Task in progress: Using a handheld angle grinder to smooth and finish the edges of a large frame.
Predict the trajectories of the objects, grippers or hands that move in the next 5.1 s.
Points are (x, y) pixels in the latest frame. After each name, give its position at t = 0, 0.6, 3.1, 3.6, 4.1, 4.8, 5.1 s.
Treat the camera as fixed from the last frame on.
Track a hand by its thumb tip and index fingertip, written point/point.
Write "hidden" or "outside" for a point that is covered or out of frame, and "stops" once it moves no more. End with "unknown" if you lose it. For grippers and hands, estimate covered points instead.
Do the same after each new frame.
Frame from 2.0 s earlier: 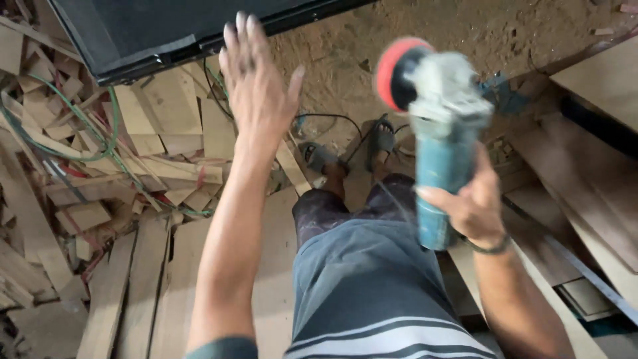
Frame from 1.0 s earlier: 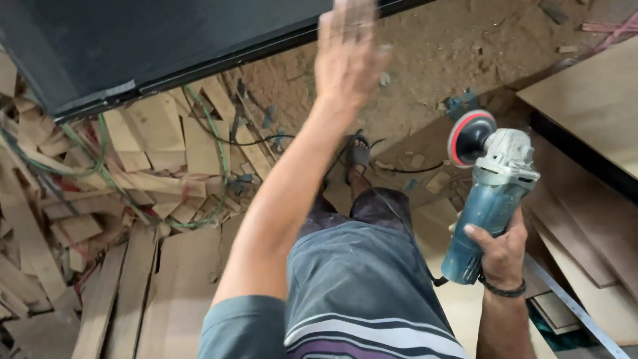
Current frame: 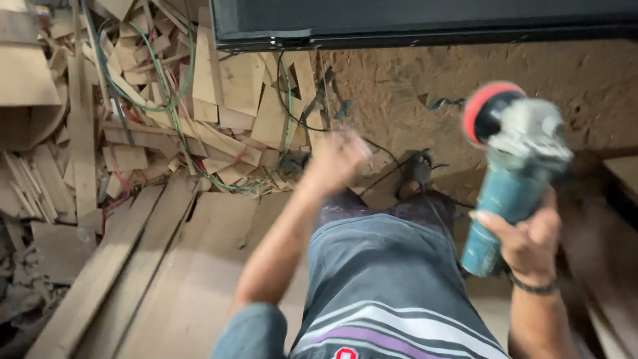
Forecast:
teal angle grinder with red sanding pad: (513, 175) (248, 83) (494, 181) (453, 223) (457, 201) (401, 55) (434, 57)
left hand: (365, 148)/(364, 162) (287, 183)/(278, 138) unknown
right hand: (478, 212)/(518, 177) (242, 138)/(275, 85) (455, 206)/(520, 183) (418, 234)/(445, 225) (415, 219)/(453, 205) (374, 102)/(425, 52) (402, 95)/(453, 46)

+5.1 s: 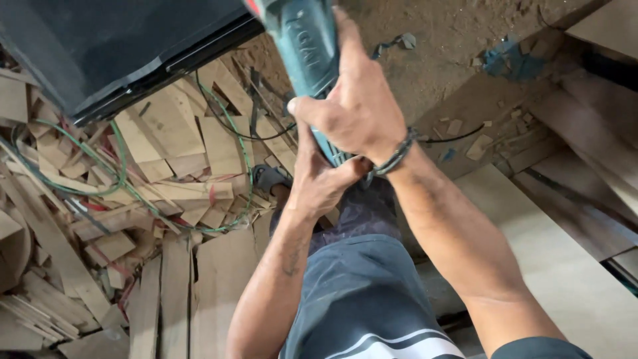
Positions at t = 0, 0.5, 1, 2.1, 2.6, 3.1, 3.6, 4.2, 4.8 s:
teal angle grinder with red sanding pad: (306, 42) (300, 30) (297, 34) (247, 66) (212, 86) (181, 103) (145, 124) (155, 118) (141, 125)
left hand: (368, 155)/(327, 88) (373, 145)/(326, 83) (366, 143)/(318, 86) (322, 163)/(282, 111) (292, 176)/(249, 124) (267, 187)/(226, 140) (240, 200)/(204, 157) (245, 199)/(209, 154) (233, 203)/(198, 159)
right hand: (294, 103)/(323, 16) (299, 95)/(324, 6) (295, 98)/(315, 6) (248, 123)/(268, 37) (217, 140)/(235, 60) (191, 157)/(205, 77) (161, 176)/(169, 94) (165, 173)/(178, 89) (156, 180)/(163, 93)

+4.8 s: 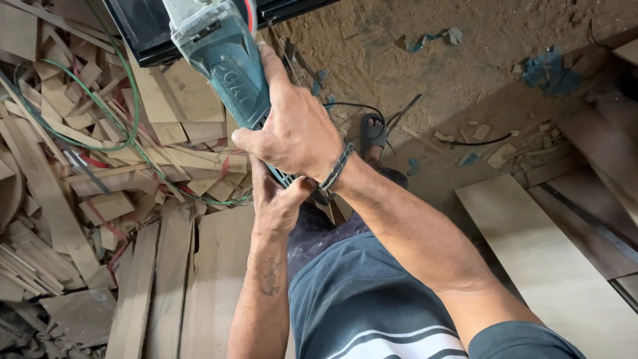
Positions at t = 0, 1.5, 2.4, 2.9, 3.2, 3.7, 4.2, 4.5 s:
teal angle grinder with red sanding pad: (232, 72) (234, 71) (222, 76) (208, 81) (195, 84) (208, 78) (198, 81) (186, 85)
left hand: (312, 173)/(274, 121) (313, 172)/(277, 120) (304, 174)/(264, 125) (296, 176)/(257, 131) (292, 178)/(253, 135) (293, 175)/(255, 132) (287, 179)/(244, 133) (284, 179)/(235, 128)
right hand: (242, 135)/(259, 40) (244, 134)/(261, 36) (233, 138)/(251, 50) (220, 143)/(230, 60) (211, 148)/(226, 59) (223, 142)/(238, 54) (212, 142)/(227, 57) (206, 147)/(219, 62)

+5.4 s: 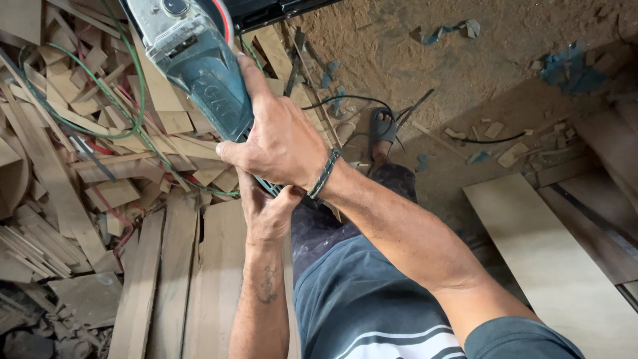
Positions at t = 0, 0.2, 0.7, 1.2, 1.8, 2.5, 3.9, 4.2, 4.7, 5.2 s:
teal angle grinder with red sanding pad: (206, 80) (201, 83) (212, 75) (209, 77) (209, 79) (219, 71) (175, 97) (189, 83) (198, 80) (179, 88)
left hand: (300, 180)/(252, 129) (297, 185)/(246, 126) (303, 179)/(259, 129) (303, 178)/(247, 125) (301, 181)/(256, 134) (309, 181)/(269, 129) (290, 188)/(251, 143) (283, 187)/(248, 146) (282, 176)/(261, 151) (275, 187)/(246, 149)
right hand: (224, 146)/(236, 51) (220, 148)/(234, 55) (229, 144)/(245, 50) (225, 145)/(242, 53) (226, 146)/(240, 56) (232, 142)/(256, 47) (201, 162)/(218, 64) (210, 149)/(227, 56) (211, 148)/(227, 55) (200, 153)/(211, 62)

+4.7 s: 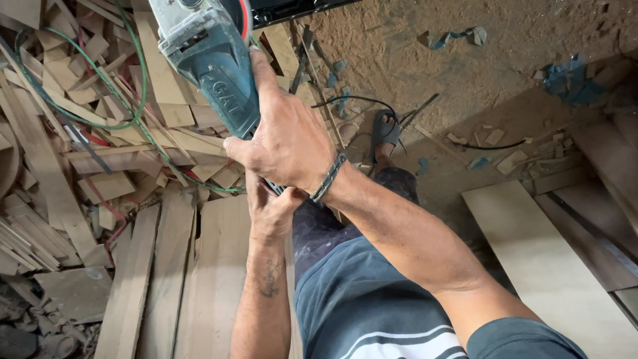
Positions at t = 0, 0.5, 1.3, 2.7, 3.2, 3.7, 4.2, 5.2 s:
teal angle grinder with red sanding pad: (216, 73) (202, 80) (174, 99) (138, 149) (200, 91) (216, 76) (218, 75) (175, 91)
left hand: (291, 175)/(271, 148) (292, 185)/(263, 145) (272, 192)/(248, 160) (230, 239)/(211, 185) (260, 214)/(252, 156) (270, 194)/(254, 139) (270, 192)/(249, 132) (236, 199)/(217, 156)
right hand: (234, 142)/(253, 48) (221, 147)/(236, 55) (199, 159)/(212, 69) (134, 218)/(176, 127) (187, 158)/(236, 73) (200, 137)/(251, 54) (202, 134)/(251, 55) (165, 149)/(216, 72)

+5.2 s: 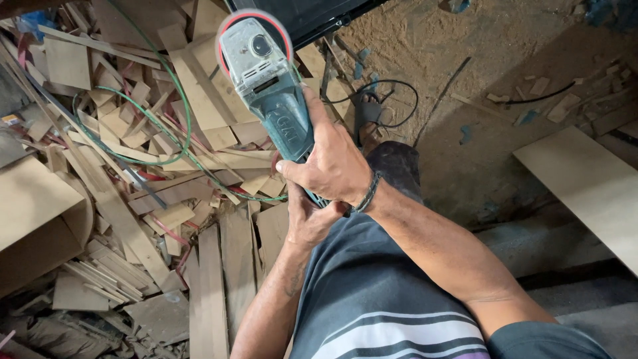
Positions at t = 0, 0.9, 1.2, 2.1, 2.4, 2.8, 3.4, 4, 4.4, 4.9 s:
teal angle grinder with red sanding pad: (277, 110) (257, 121) (251, 124) (464, 115) (462, 165) (394, 131) (318, 90) (308, 92) (278, 114) (346, 122)
left hand: (342, 194)/(317, 160) (326, 198)/(307, 176) (325, 207)/(305, 176) (321, 87)/(276, 41) (343, 80)/(319, 21) (368, 230)/(346, 153) (390, 193)/(362, 140) (393, 179)/(356, 138) (357, 193)/(327, 161) (324, 183)/(308, 146)
right hand: (281, 162)/(305, 85) (263, 173)/(281, 94) (257, 182)/(275, 98) (426, 169)/(466, 119) (423, 201)/(459, 166) (353, 177)/(407, 119) (319, 153)/(342, 75) (314, 155)/(333, 79) (285, 171)/(295, 96) (332, 187)/(356, 100)

